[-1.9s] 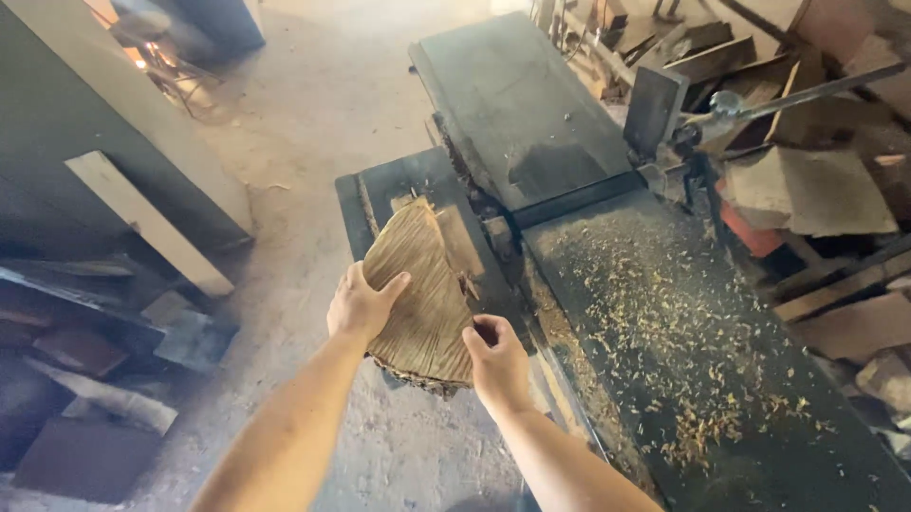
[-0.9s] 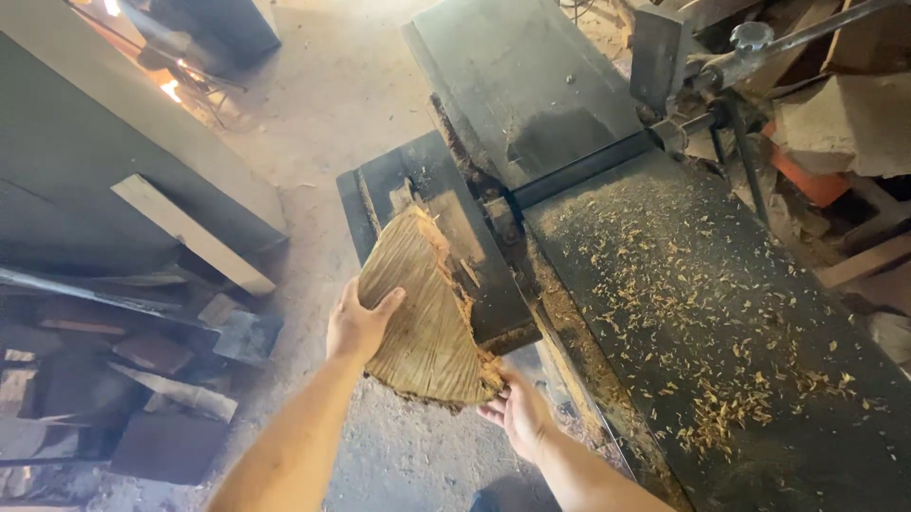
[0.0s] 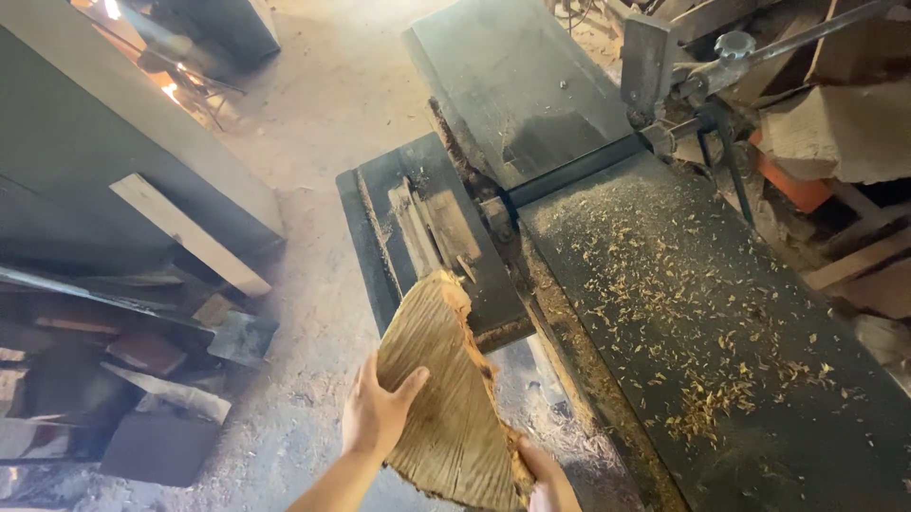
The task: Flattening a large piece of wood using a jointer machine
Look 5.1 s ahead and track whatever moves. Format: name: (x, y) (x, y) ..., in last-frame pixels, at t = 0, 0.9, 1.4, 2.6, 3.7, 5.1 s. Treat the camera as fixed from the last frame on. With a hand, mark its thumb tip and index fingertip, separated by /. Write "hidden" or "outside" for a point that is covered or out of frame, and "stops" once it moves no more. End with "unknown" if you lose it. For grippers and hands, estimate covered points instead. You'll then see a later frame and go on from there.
large wedge-shaped wood slab: (447, 401) (547, 410) (836, 464) (773, 361) (642, 355) (623, 369)
left hand: (424, 368)/(373, 352) (501, 398)/(472, 370) (789, 405)/(741, 374) (638, 348)/(622, 332) (571, 408)/(569, 386) (562, 412)/(585, 464)
right hand: (513, 462)/(516, 445) (662, 482)/(655, 486) outside (722, 470)/(734, 412) (614, 237)/(614, 231) (663, 367)/(703, 327)

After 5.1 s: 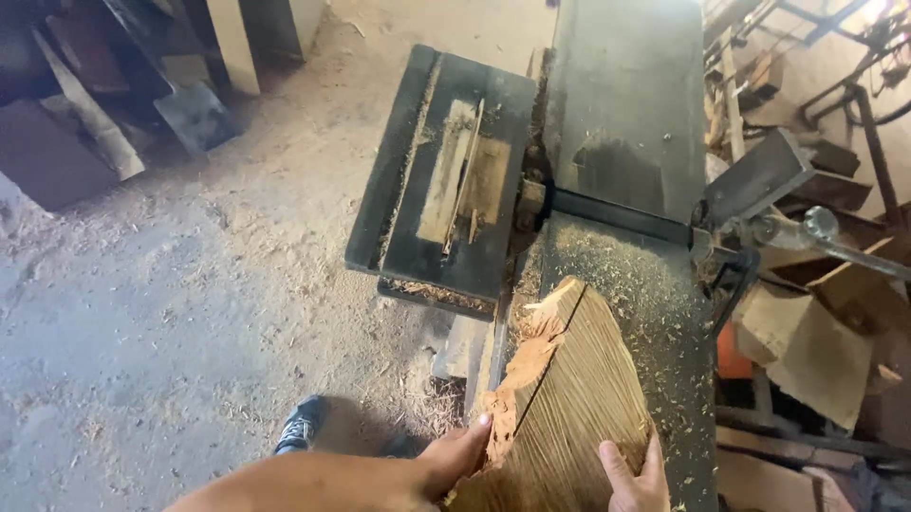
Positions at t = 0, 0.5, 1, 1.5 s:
large wedge-shaped wood slab: (567, 412) (497, 390) (460, 346) (464, 327)
left hand: (488, 409)/(475, 463) (425, 414)/(425, 442) (391, 375)/(395, 402) (401, 363)/(400, 393)
right hand: (607, 437)/(652, 426) (528, 423)/(572, 389) (487, 365)/(526, 340) (493, 331)/(528, 311)

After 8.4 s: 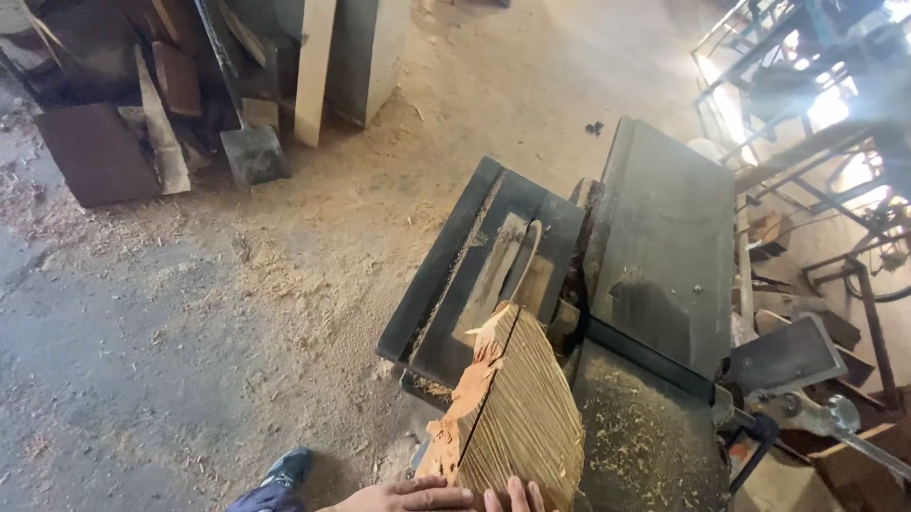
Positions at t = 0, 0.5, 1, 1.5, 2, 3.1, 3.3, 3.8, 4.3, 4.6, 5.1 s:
large wedge-shaped wood slab: (510, 421) (517, 407) (522, 397) (525, 385) (526, 379) (537, 357) (539, 354) (545, 344) (549, 333) (551, 331) (564, 320)
left hand: outside/(468, 510) outside/(485, 507) outside/(495, 492) (459, 491)/(493, 477) (464, 489)/(497, 470) (469, 461)/(504, 450) (469, 454)/(505, 450) (472, 439)/(506, 436) (479, 427)/(511, 415) (482, 420)/(512, 407) (506, 424)/(528, 414)

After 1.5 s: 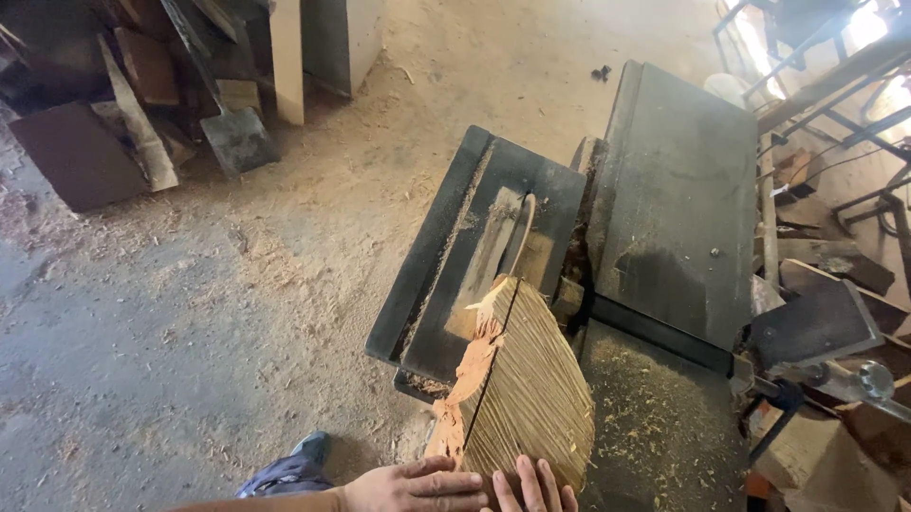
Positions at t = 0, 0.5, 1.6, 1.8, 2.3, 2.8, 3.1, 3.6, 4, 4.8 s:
large wedge-shaped wood slab: (518, 394) (520, 385) (530, 364) (531, 362) (536, 350) (541, 338) (544, 334) (554, 328) (546, 357) (522, 403)
left hand: outside/(482, 506) outside/(486, 499) (456, 489)/(494, 473) (455, 480)/(495, 473) (459, 464)/(497, 456) (465, 451)/(501, 433) (468, 443)/(502, 424) (490, 454)/(516, 439) (491, 494)/(513, 463) outside
right hand: (495, 504)/(497, 473) (495, 489)/(496, 464) (496, 469)/(505, 441) (502, 461)/(508, 434) (506, 444)/(511, 421) (510, 430)/(516, 407) (510, 422)/(516, 400) (525, 415)/(525, 391) (512, 435)/(526, 413) (517, 423)/(523, 427)

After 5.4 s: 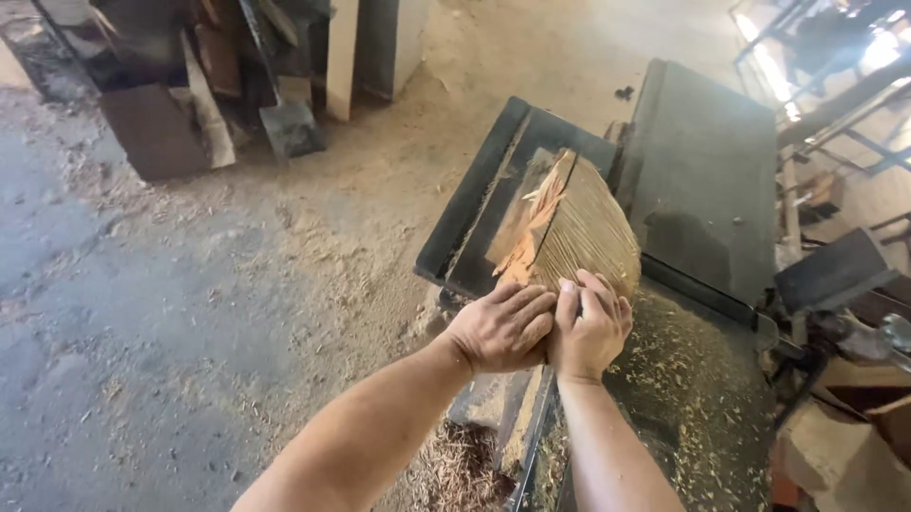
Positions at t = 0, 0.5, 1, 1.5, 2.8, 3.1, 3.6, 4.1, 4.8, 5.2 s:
large wedge-shaped wood slab: (572, 242) (564, 249) (565, 247) (568, 232) (571, 223) (578, 223) (586, 214) (582, 209) (592, 211) (599, 212)
left hand: (557, 344)/(550, 321) (546, 347)/(544, 325) (538, 338)/(547, 316) (547, 329)/(549, 308) (550, 305)/(557, 289) (553, 305)/(561, 289) (556, 295)/(564, 281) (555, 289)/(564, 274) (570, 258)/(586, 238) (569, 259)/(594, 236)
right hand: (570, 283)/(565, 294) (570, 285)/(567, 288) (571, 280)/(566, 282) (574, 272)/(566, 274) (583, 258)/(574, 261) (584, 257)/(578, 259) (587, 250)/(578, 252) (590, 246)/(581, 249) (592, 242)/(590, 251) (593, 242)/(590, 249)

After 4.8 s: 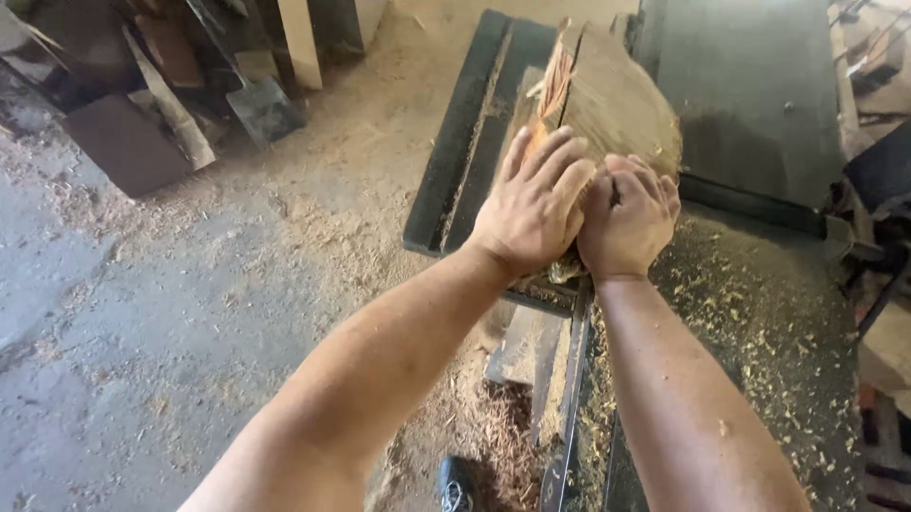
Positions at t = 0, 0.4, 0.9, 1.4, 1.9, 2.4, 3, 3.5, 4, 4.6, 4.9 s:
large wedge-shaped wood slab: (598, 128) (607, 128) (600, 138) (601, 135) (604, 131) (604, 128) (604, 124) (603, 117) (603, 116) (604, 110) (606, 106)
left hand: (576, 199)/(594, 167) (575, 200)/(604, 162) (572, 205)/(598, 159) (572, 198)/(600, 156) (577, 189)/(602, 153) (577, 183)/(603, 149) (583, 175)/(605, 144) (581, 169)/(604, 141) (581, 164)/(605, 137) (582, 157)/(606, 132) (581, 159)/(607, 130)
right hand: (604, 171)/(603, 182) (605, 170)/(602, 180) (602, 167)/(599, 165) (608, 165)/(599, 161) (610, 160)/(600, 171) (612, 155)/(601, 151) (613, 148)/(602, 147) (612, 146)/(602, 143) (614, 144)/(604, 141) stops

